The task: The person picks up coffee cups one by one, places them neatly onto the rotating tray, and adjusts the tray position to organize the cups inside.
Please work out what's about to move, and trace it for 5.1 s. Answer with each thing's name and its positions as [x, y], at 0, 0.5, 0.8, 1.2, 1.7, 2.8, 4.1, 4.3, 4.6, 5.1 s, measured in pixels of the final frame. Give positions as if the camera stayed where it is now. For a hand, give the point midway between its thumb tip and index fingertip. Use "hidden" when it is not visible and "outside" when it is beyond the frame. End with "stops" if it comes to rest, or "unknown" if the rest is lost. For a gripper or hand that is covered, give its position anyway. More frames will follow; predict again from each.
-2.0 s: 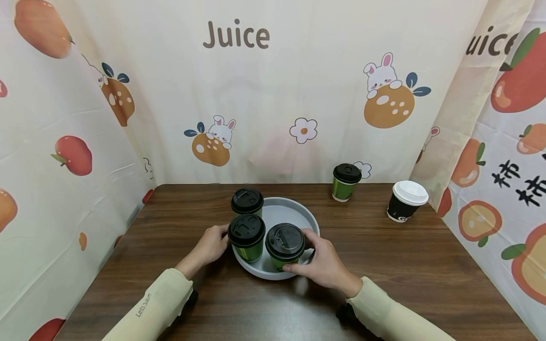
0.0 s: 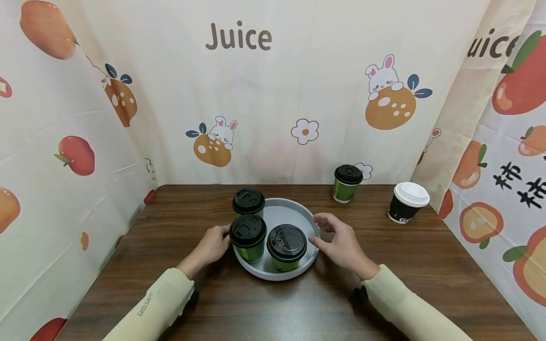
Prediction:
right hand: [312, 230] [314, 223] [315, 220] [316, 216] [317, 215] [314, 214] [310, 216] stops

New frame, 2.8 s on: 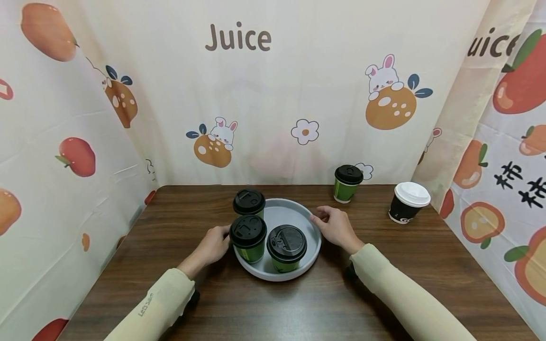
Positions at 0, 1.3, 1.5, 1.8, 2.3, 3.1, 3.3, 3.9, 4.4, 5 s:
green cup with black lid: [287, 249] [287, 249] [287, 249] [285, 249] [285, 249] [282, 249] [281, 249] [279, 250] [278, 250] [275, 249]
left hand: [236, 229] [235, 229] [235, 229] [236, 229] [235, 229] [229, 224] [228, 224] [225, 224] [223, 227] [220, 229]
right hand: [315, 214] [311, 216] [311, 217] [311, 218] [311, 219] [313, 222] [314, 223] [315, 224] [316, 226] [318, 229]

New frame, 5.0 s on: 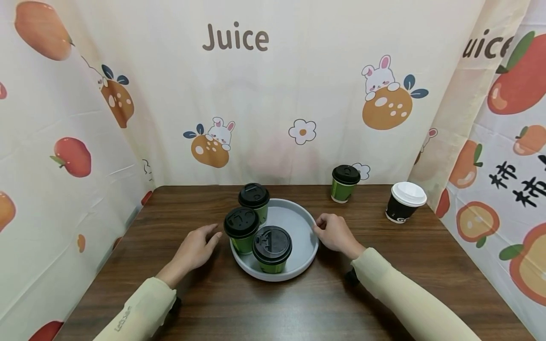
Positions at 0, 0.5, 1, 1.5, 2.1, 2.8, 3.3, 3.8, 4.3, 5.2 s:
green cup with black lid: [272, 249] [270, 249] [267, 248] [263, 248] [261, 248] [256, 247] [253, 245] [251, 244] [248, 240] [245, 236]
green cup with black lid: [241, 231] [241, 229] [241, 227] [241, 224] [241, 221] [242, 218] [243, 214] [245, 213] [247, 209] [252, 205]
green cup with black lid: [255, 202] [257, 202] [258, 201] [261, 200] [263, 199] [266, 199] [269, 199] [272, 199] [276, 199] [281, 200]
left hand: [218, 230] [217, 231] [217, 232] [217, 232] [217, 232] [218, 231] [219, 231] [223, 231] [226, 227] [232, 232]
right hand: [315, 229] [317, 231] [318, 234] [318, 237] [319, 241] [318, 246] [317, 248] [319, 253] [319, 258] [317, 265]

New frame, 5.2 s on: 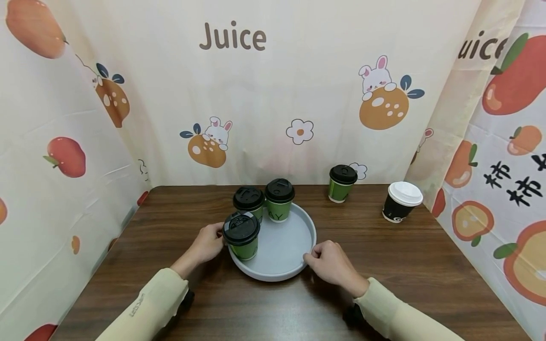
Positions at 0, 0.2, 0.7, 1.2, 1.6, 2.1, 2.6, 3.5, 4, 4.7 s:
right hand: [314, 264] [314, 264] [315, 257] [320, 240] [326, 223] [335, 209] [341, 201] [348, 191] [348, 189] [349, 185]

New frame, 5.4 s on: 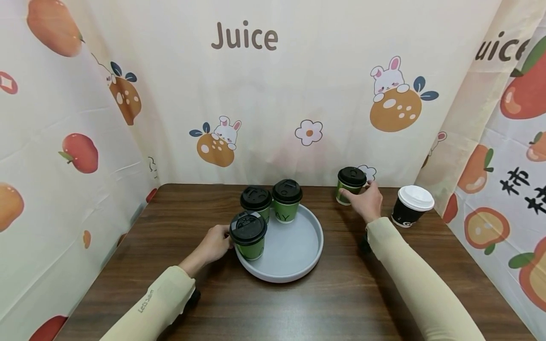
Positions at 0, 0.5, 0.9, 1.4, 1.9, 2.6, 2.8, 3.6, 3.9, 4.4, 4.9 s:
green cup with black lid: [350, 186] [350, 185] [350, 186] [350, 186] [352, 185] [351, 186] [351, 186] [348, 188] [348, 189] [346, 191] [342, 194]
right hand: [357, 185] [355, 184] [354, 184] [353, 184] [356, 182] [354, 183] [354, 183] [352, 186] [351, 187] [348, 189] [344, 192]

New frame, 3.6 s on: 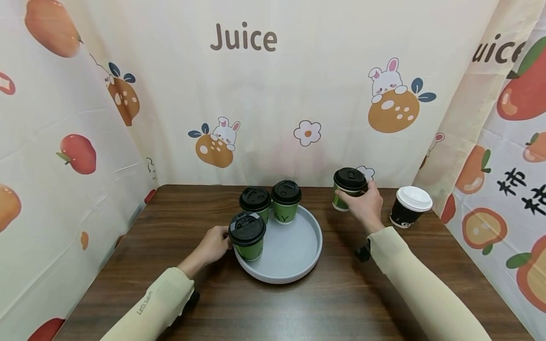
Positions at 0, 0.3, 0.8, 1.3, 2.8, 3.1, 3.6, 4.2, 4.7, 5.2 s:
green cup with black lid: [347, 189] [347, 189] [345, 191] [341, 194] [322, 208] [319, 210] [315, 216] [308, 222] [303, 226] [296, 232]
right hand: [351, 186] [350, 188] [347, 190] [343, 193] [324, 207] [321, 210] [316, 215] [309, 223] [303, 227] [297, 233]

